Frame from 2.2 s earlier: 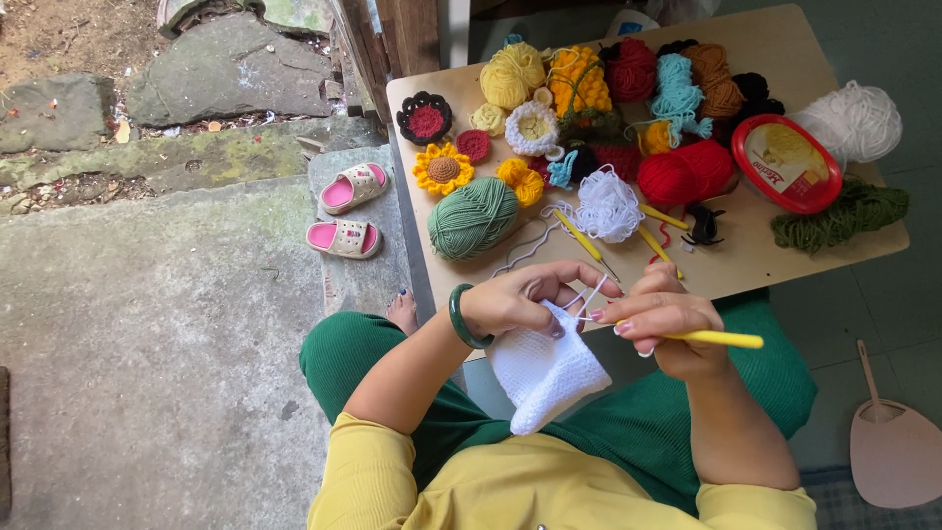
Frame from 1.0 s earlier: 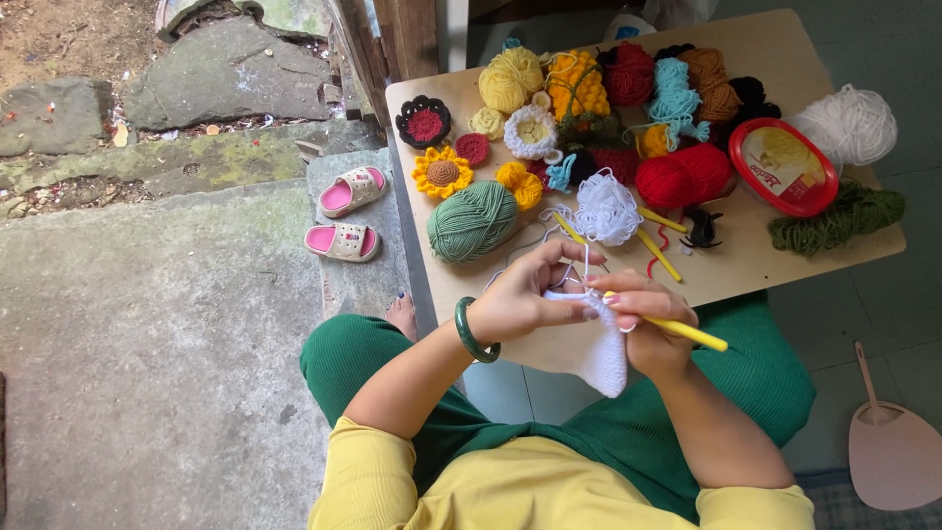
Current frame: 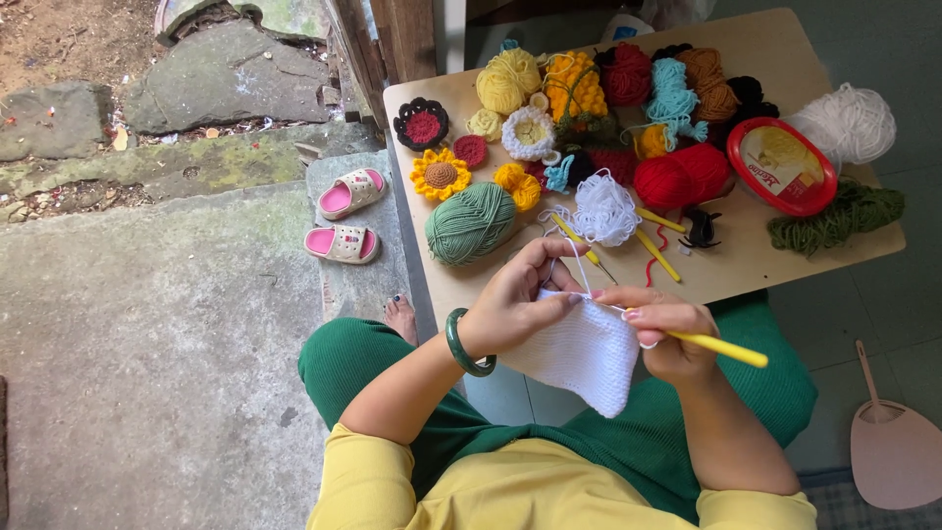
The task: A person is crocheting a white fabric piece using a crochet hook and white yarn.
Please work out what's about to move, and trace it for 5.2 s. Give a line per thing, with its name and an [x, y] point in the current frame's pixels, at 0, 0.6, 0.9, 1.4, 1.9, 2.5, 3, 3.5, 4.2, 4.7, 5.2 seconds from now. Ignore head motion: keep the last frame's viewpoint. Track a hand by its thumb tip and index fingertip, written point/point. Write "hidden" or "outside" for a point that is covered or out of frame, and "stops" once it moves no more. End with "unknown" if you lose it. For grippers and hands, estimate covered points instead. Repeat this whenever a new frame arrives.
white crocheted fabric piece: [580, 350] [587, 348] [587, 354] [590, 350] [594, 342] [596, 347] [596, 346] [594, 346] [590, 334] [586, 349] [575, 347]
yellow crochet hook: [695, 337] [691, 337] [703, 328] [691, 374] [711, 327] [705, 330] [705, 335] [697, 346] [662, 373] [699, 345] [653, 382]
left hand: [576, 301]/[585, 248] [586, 312]/[593, 258] [584, 311]/[593, 258] [586, 314]/[593, 261] [588, 315]/[596, 263] [588, 313]/[591, 255] [585, 313]/[591, 258] [581, 311]/[585, 256] [574, 296]/[587, 264] [579, 303]/[585, 245] [580, 299]/[582, 246]
right hand: [640, 339]/[627, 321] [649, 340]/[627, 322] [666, 338]/[641, 320] [626, 368]/[620, 343] [679, 338]/[647, 322] [672, 341]/[647, 323] [663, 343]/[639, 326] [645, 349]/[628, 333] [604, 348]/[600, 334] [651, 351]/[630, 329] [604, 363]/[596, 350]

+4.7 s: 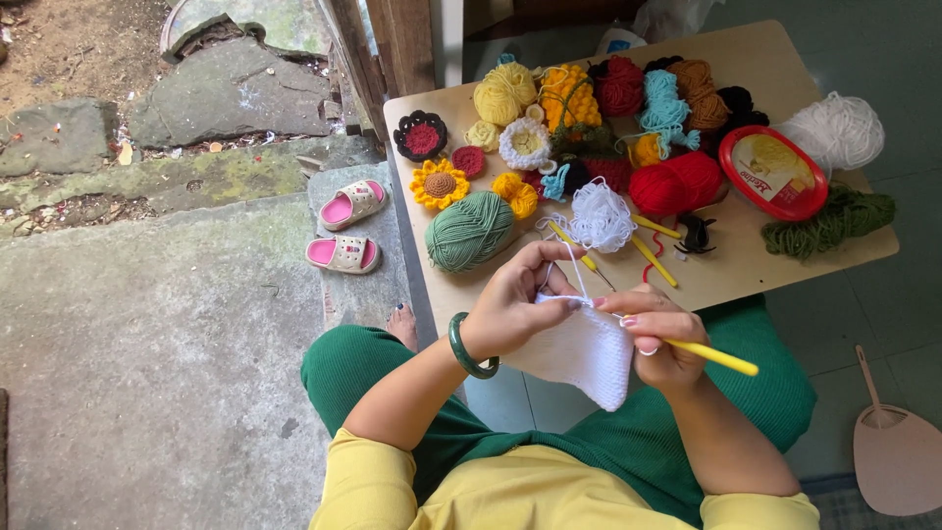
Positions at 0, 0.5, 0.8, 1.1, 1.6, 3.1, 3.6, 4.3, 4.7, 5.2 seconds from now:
white crocheted fabric piece: [583, 352] [571, 351] [574, 353] [570, 347] [569, 354] [585, 346] [584, 330] [582, 321] [580, 317] [559, 336]
yellow crochet hook: [692, 346] [648, 383] [670, 355] [645, 371] [648, 373] [662, 278] [659, 280] [662, 267] [652, 284] [631, 289]
left hand: [575, 307]/[580, 250] [576, 303]/[577, 252] [576, 303]/[581, 256] [575, 304]/[572, 248] [579, 316]/[583, 259] [579, 306]/[582, 242] [564, 297]/[562, 227] [545, 270]/[538, 215] [539, 291]/[517, 263] [546, 302]/[547, 246]
right hand: [645, 352]/[625, 331] [599, 365]/[592, 352] [621, 356]/[608, 334] [594, 359]/[588, 341] [599, 356]/[596, 340] [638, 278]/[618, 277] [629, 287]/[603, 281] [626, 267]/[603, 267] [613, 287]/[596, 289] [588, 290]/[570, 286]

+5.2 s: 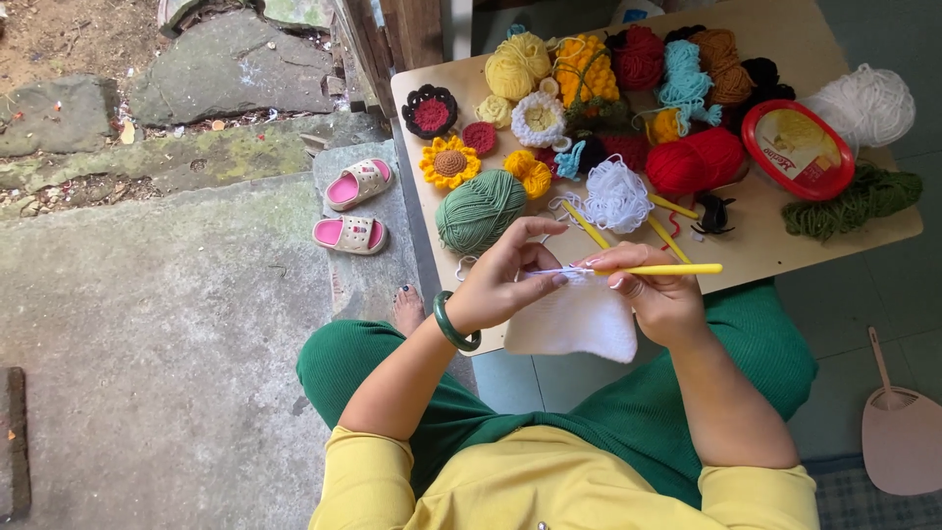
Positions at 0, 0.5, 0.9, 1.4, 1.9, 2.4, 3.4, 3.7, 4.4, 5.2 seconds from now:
white crocheted fabric piece: [574, 318] [565, 326] [563, 317] [569, 305] [579, 330] [576, 330] [581, 268] [584, 268] [566, 316] [577, 299]
yellow crochet hook: [651, 269] [647, 271] [672, 261] [609, 272] [632, 293] [631, 293] [630, 310] [630, 309] [709, 263] [655, 297]
left hand: [561, 283]/[563, 225] [566, 286]/[566, 230] [564, 279]/[562, 223] [566, 278]/[567, 234] [559, 256]/[561, 266] [553, 249]/[554, 258] [578, 295]/[577, 288] [574, 291]/[583, 287] [564, 271]/[569, 274] [572, 273]/[572, 264]
right hand: [605, 271]/[587, 266] [609, 273]/[587, 268] [640, 269]/[611, 262] [582, 282]/[575, 246] [581, 301]/[579, 293] [583, 303]/[577, 295] [584, 305]/[585, 295] [585, 304]/[590, 294] [699, 258]/[643, 258] [637, 281]/[626, 270]

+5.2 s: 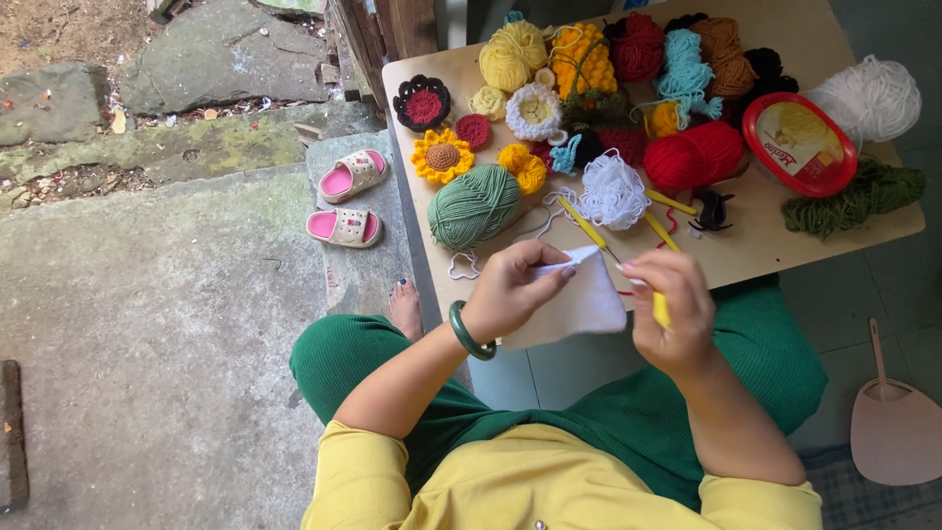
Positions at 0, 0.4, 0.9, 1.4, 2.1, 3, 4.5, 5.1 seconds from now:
white crocheted fabric piece: [574, 299] [571, 272] [578, 302] [577, 305] [558, 327] [550, 338] [572, 298] [606, 246]
yellow crochet hook: [653, 299] [620, 282] [613, 279] [605, 280] [580, 299] [608, 287] [630, 292] [611, 295]
left hand: [569, 272]/[569, 262] [579, 278]/[583, 274] [574, 285]/[576, 280] [572, 283]/[575, 278] [574, 299]/[574, 291] [578, 300]/[572, 298] [576, 271]/[578, 251] [568, 250]/[575, 231]
right hand: [635, 283]/[624, 271] [601, 268]/[594, 259] [598, 273]/[594, 269] [596, 274]/[587, 268] [583, 284]/[582, 278] [584, 282]/[576, 280] [581, 296]/[589, 293] [583, 279]/[568, 244]

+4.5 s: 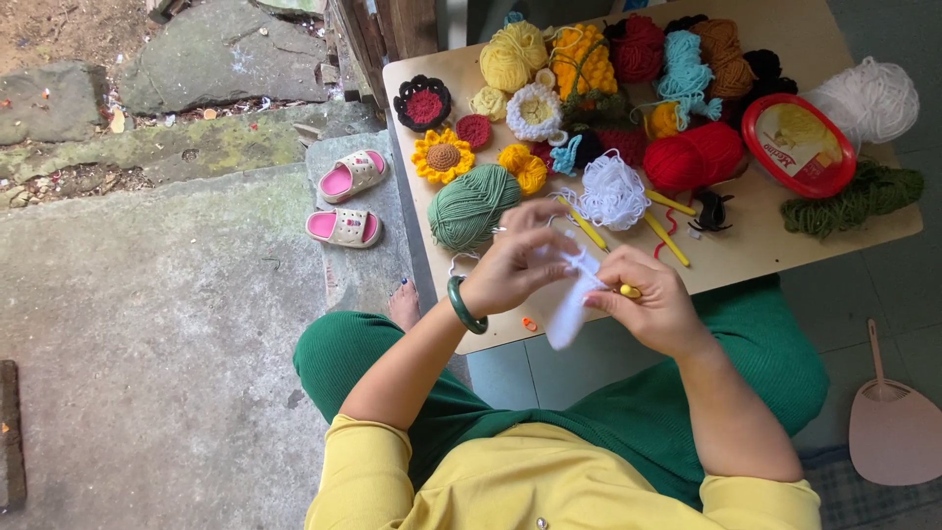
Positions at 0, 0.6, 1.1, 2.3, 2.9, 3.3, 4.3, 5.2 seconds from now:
white crocheted fabric piece: [573, 297] [607, 246] [600, 284] [595, 308] [592, 304] [592, 309] [606, 309] [591, 322]
yellow crochet hook: [630, 291] [610, 292] [697, 277] [670, 309] [630, 328] [649, 321] [701, 286] [711, 268]
left hand: [577, 271]/[579, 251] [568, 250]/[576, 231] [574, 264]/[577, 248] [580, 283]/[585, 269] [577, 280]/[571, 247] [585, 284]/[591, 269] [605, 279]/[612, 267] [584, 290]/[589, 280]
right hand: [581, 295]/[590, 293] [583, 278]/[568, 243] [668, 244]/[638, 252] [611, 304]/[613, 293] [602, 294]/[592, 288] [607, 296]/[596, 292] [642, 269]/[627, 264] [654, 276]/[637, 279]

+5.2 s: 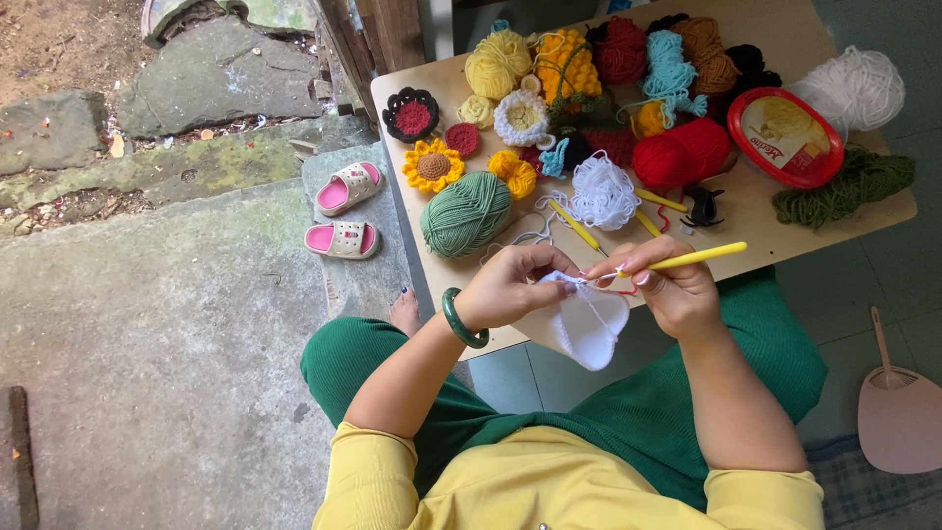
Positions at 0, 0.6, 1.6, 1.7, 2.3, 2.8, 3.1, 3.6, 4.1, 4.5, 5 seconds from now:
white crocheted fabric piece: [583, 321] [582, 318] [581, 304] [581, 303] [517, 276] [534, 261] [488, 255] [439, 226] [509, 192] [545, 186] [566, 195]
yellow crochet hook: [680, 261] [669, 269] [701, 266] [710, 261] [589, 256] [581, 252] stops
red oval container lid: [784, 137] [784, 137] [784, 137] [784, 137] [784, 137] [784, 137] [784, 137] [784, 137] [784, 137] [924, 62] [682, 126]
left hand: [574, 290]/[578, 279] [569, 284]/[576, 275] [569, 277]/[575, 267] [569, 275]/[575, 265] [505, 259]/[508, 248] [514, 247]/[519, 240] [464, 242]/[467, 238] [398, 211]/[399, 206] [472, 179]/[472, 176] [512, 171]/[514, 162] [539, 180]/[545, 172]
right hand: [640, 272]/[624, 276] [623, 281]/[610, 284] [659, 263]/[642, 259] [672, 257]/[652, 251] [598, 268]/[598, 255] [727, 210]/[736, 210] [816, 215]/[821, 215] [805, 215]/[810, 216] [845, 189]/[884, 166] [918, 110]/[912, 121] [770, 106]/[764, 94]

